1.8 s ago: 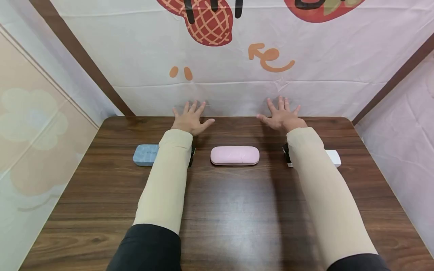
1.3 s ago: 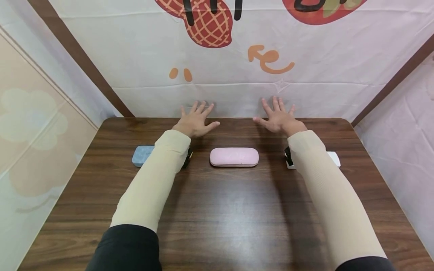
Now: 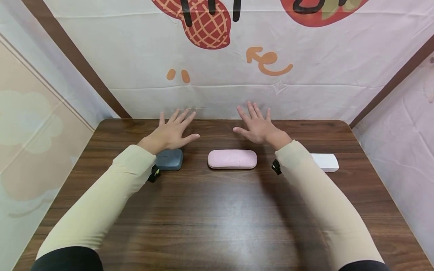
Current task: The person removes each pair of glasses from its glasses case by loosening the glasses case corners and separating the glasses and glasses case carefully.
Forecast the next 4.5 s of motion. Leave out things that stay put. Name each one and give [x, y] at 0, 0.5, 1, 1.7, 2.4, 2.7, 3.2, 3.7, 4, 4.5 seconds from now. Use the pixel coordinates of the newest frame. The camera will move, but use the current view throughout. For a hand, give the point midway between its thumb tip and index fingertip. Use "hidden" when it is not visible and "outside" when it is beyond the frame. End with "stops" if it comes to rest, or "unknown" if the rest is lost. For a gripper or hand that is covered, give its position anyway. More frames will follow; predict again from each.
right hand: [227, 117] [218, 123] [203, 132] [185, 140] [169, 151] [164, 159] stops

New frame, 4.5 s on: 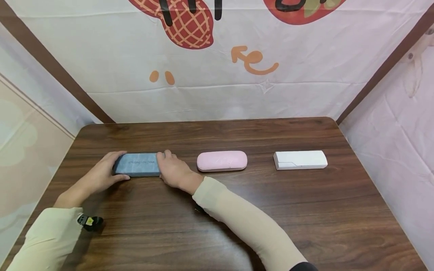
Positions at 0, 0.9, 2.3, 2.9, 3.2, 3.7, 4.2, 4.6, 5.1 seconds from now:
left hand: [120, 164] [122, 164] [125, 178] [129, 187] [131, 189] [140, 192] [151, 193] [162, 195] [176, 197]
right hand: [152, 167] [154, 169] [159, 179] [163, 186] [166, 188] [174, 189] [186, 190] [197, 193] [210, 194]

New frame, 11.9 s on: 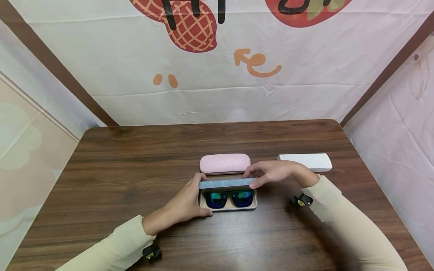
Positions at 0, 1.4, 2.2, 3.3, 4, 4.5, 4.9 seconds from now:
right hand: [236, 183] [238, 180] [238, 174] [232, 185] [224, 203] [222, 210] [221, 211]

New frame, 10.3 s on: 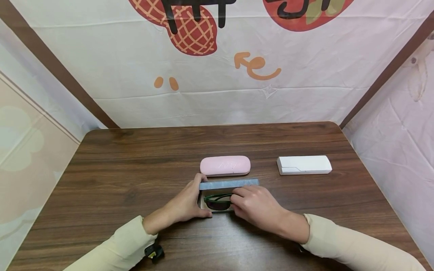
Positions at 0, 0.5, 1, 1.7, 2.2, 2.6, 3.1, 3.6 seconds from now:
green-framed sunglasses: [227, 201] [228, 203] [228, 206] [223, 214] [220, 218] [215, 223] [212, 230] [205, 239]
right hand: [226, 203] [226, 204] [226, 206] [220, 215] [217, 219] [213, 224] [210, 230] [203, 238]

